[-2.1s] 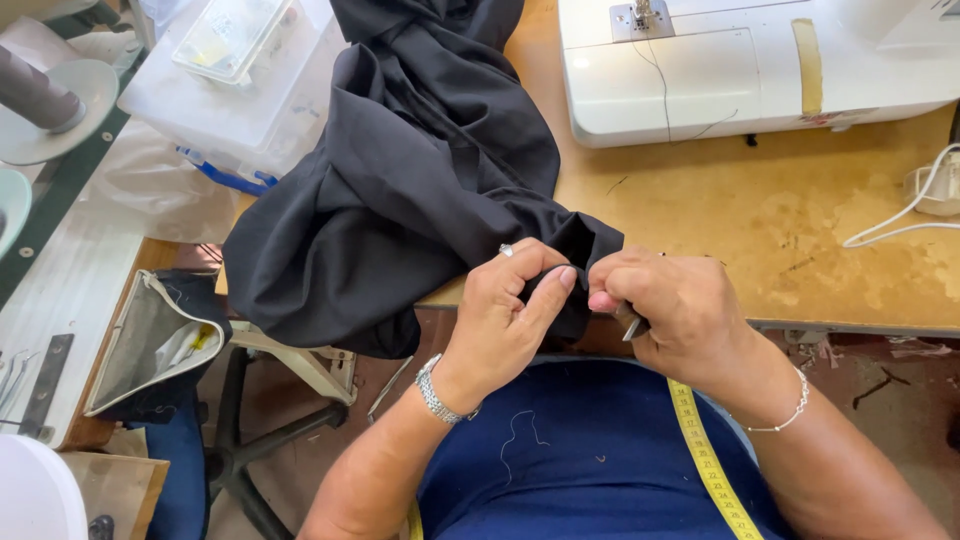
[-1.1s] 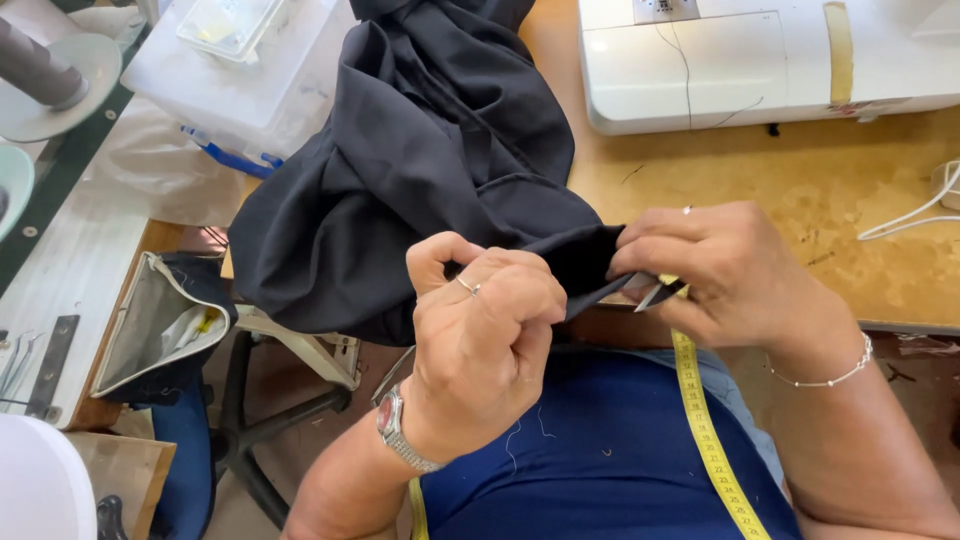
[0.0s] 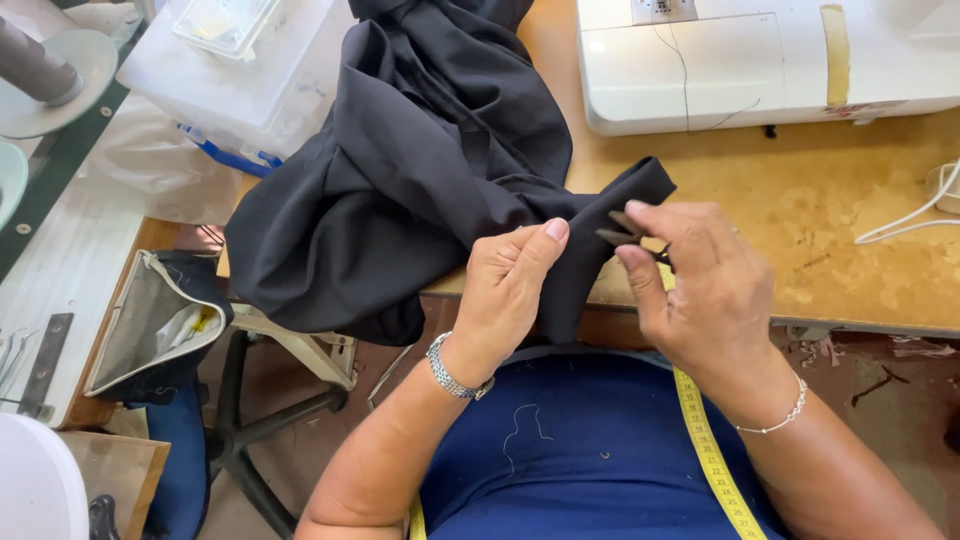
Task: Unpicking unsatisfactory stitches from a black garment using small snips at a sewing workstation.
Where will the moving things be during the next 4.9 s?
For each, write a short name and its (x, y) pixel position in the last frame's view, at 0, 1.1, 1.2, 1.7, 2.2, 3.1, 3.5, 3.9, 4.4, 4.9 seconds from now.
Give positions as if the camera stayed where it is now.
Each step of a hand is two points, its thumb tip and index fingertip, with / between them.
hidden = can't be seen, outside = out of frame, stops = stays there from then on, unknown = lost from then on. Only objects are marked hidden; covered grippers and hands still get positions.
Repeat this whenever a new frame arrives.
small thread snips: (638, 240) (641, 263) (718, 235) (702, 234) (702, 231) (652, 270) (673, 256) (677, 269) (658, 276) (666, 184)
left hand: (560, 224)/(513, 271) (566, 236)/(518, 285) (560, 234)/(513, 282) (559, 227)/(511, 279) (557, 223)/(510, 280) (572, 225)/(530, 283) (586, 251)/(560, 300) (581, 244)/(549, 300) (621, 291)/(607, 296) (637, 356)/(636, 337)
right hand: (626, 245)/(636, 211) (618, 256)/(630, 224) (671, 210)/(671, 205) (675, 216)/(679, 199) (675, 212)/(680, 197) (579, 286)/(628, 241) (619, 253)/(636, 267) (598, 279)/(634, 251) (624, 243)/(652, 250) (648, 166)/(665, 175)

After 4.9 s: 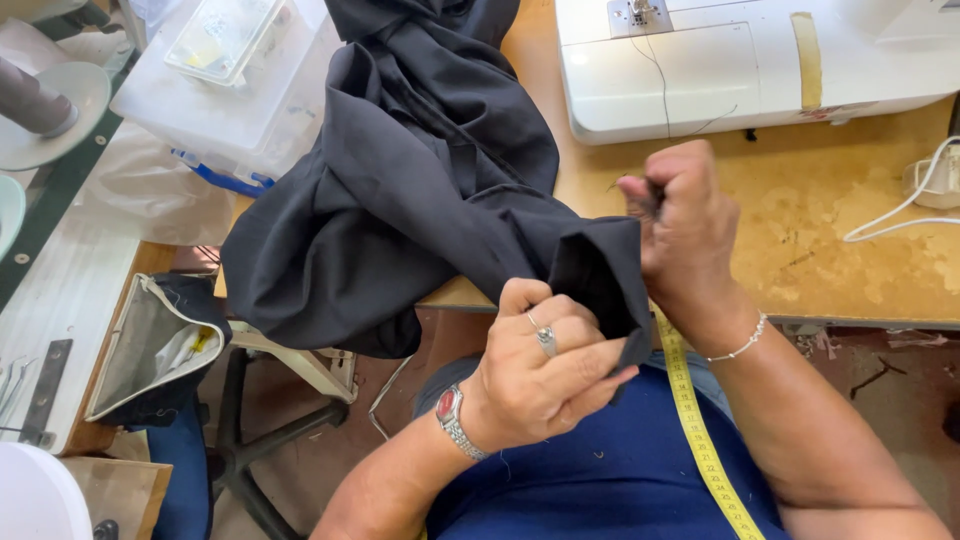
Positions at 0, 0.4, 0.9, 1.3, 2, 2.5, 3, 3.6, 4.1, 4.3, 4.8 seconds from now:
small thread snips: (655, 195) (674, 242) (668, 241) (660, 306) (650, 322) (670, 274) (667, 295) (686, 276) (641, 278) (628, 274) (629, 259)
left hand: (631, 365)/(629, 346) (575, 292)/(586, 277) (547, 286)/(532, 307) (541, 268)/(567, 258) (541, 306)/(565, 312) (531, 303)/(560, 306) (568, 293)/(580, 292) (569, 291)/(583, 288) (583, 296)/(593, 288) (580, 291)/(586, 289) (579, 293)/(586, 294)
right hand: (637, 177)/(653, 186) (641, 224)/(600, 203) (634, 225)/(618, 226) (630, 253)/(624, 271) (597, 276)/(592, 272) (645, 251)/(637, 254) (615, 295)/(632, 238) (631, 278)/(630, 261) (615, 320)/(624, 233) (625, 285)/(622, 254) (626, 265)/(629, 242)

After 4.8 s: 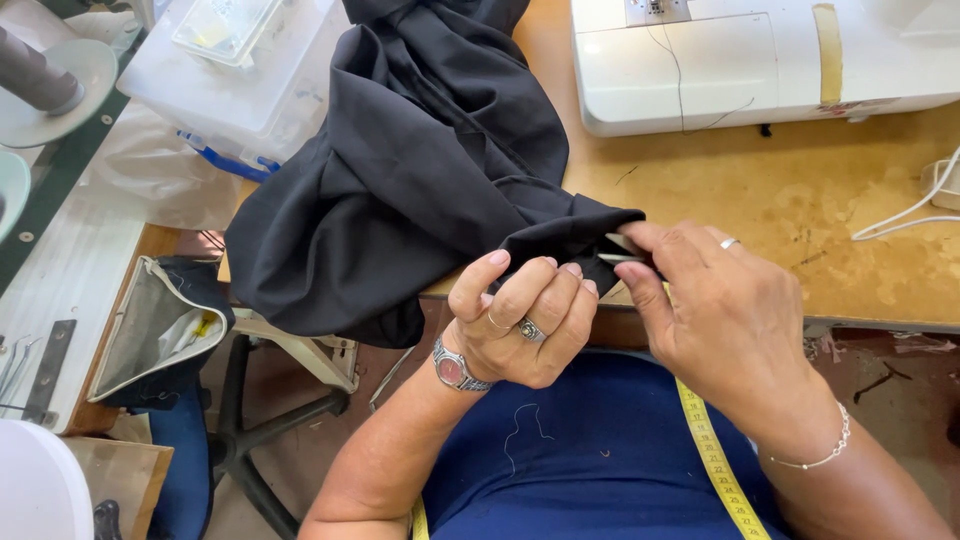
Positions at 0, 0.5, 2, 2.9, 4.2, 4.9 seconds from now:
small thread snips: (631, 252) (639, 246) (667, 268) (639, 274) (695, 261) (645, 227)
left hand: (580, 286)/(588, 287) (581, 287)/(589, 288) (583, 299)/(598, 295) (593, 301)/(604, 291) (537, 299)/(510, 285) (568, 241)/(526, 273)
right hand: (629, 258)/(632, 235) (636, 253)/(640, 229) (615, 261)/(629, 271) (619, 261)/(640, 266) (659, 277)/(648, 263) (629, 243)/(638, 197)

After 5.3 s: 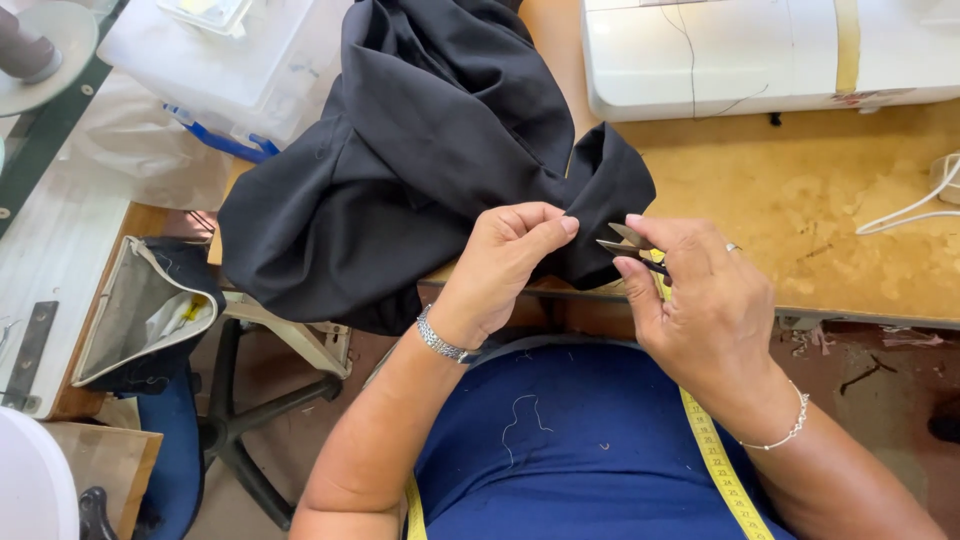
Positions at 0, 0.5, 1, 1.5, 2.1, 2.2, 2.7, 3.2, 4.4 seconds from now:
left hand: (576, 219)/(563, 251) (581, 224)/(585, 244) (583, 226)/(577, 251) (580, 226)/(594, 224) (585, 223)/(593, 224) (582, 225)/(590, 226) (588, 233)/(604, 222) (583, 222)/(591, 222) (583, 217)/(595, 214)
right hand: (628, 254)/(638, 222) (622, 245)/(630, 222) (616, 247)/(631, 220) (625, 239)/(645, 205) (620, 243)/(636, 217) (621, 243)/(636, 218) (617, 239)/(634, 216) stops

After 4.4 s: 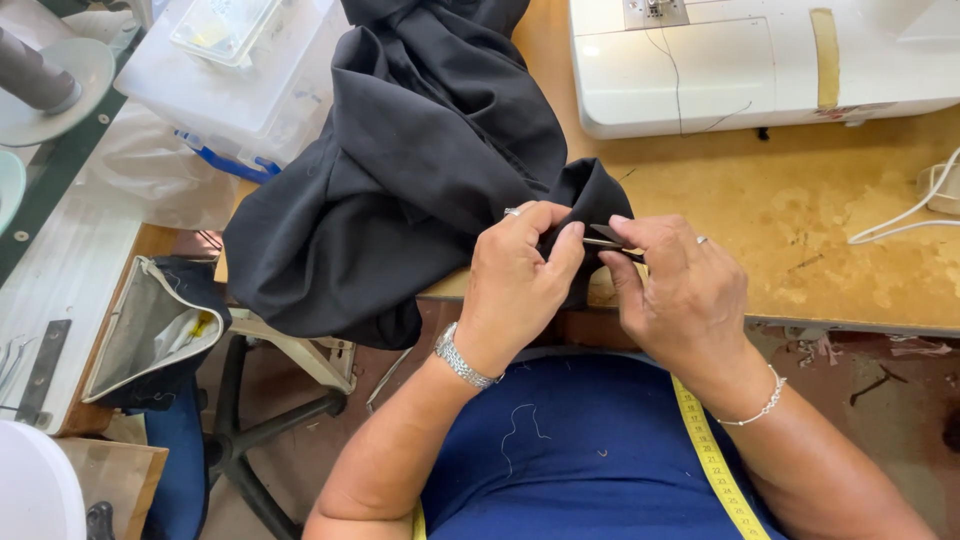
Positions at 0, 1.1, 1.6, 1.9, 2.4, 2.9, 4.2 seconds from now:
small thread snips: (617, 243) (619, 228) (631, 220) (626, 225) (623, 224) (651, 229) (635, 227)
left hand: (572, 228)/(584, 224) (568, 223)/(581, 227) (568, 221)/(582, 217) (568, 219)/(581, 215) (571, 219)/(585, 218) (551, 239)/(582, 219) (567, 222)/(580, 224)
right hand: (601, 250)/(616, 224) (611, 237)/(620, 207) (623, 229)/(635, 199) (619, 233)/(629, 205) (614, 232)/(626, 204) (602, 236)/(649, 185) (623, 234)/(630, 203)

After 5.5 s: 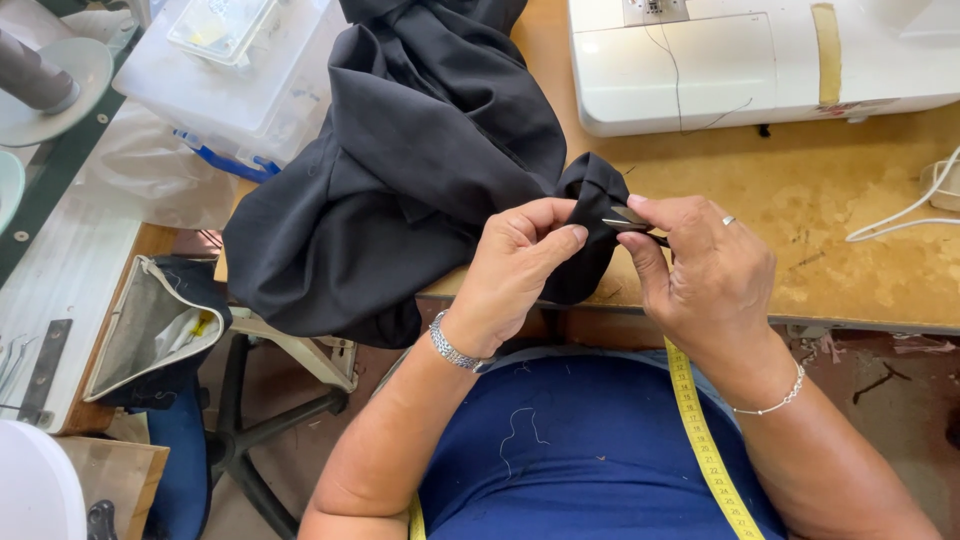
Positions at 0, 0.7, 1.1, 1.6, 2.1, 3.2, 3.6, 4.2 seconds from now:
left hand: (587, 227)/(600, 216) (580, 219)/(590, 222) (580, 221)/(590, 225) (593, 226)/(611, 217) (577, 209)/(591, 222) (584, 214)/(600, 209) (573, 211)/(588, 208) (576, 208)/(589, 204)

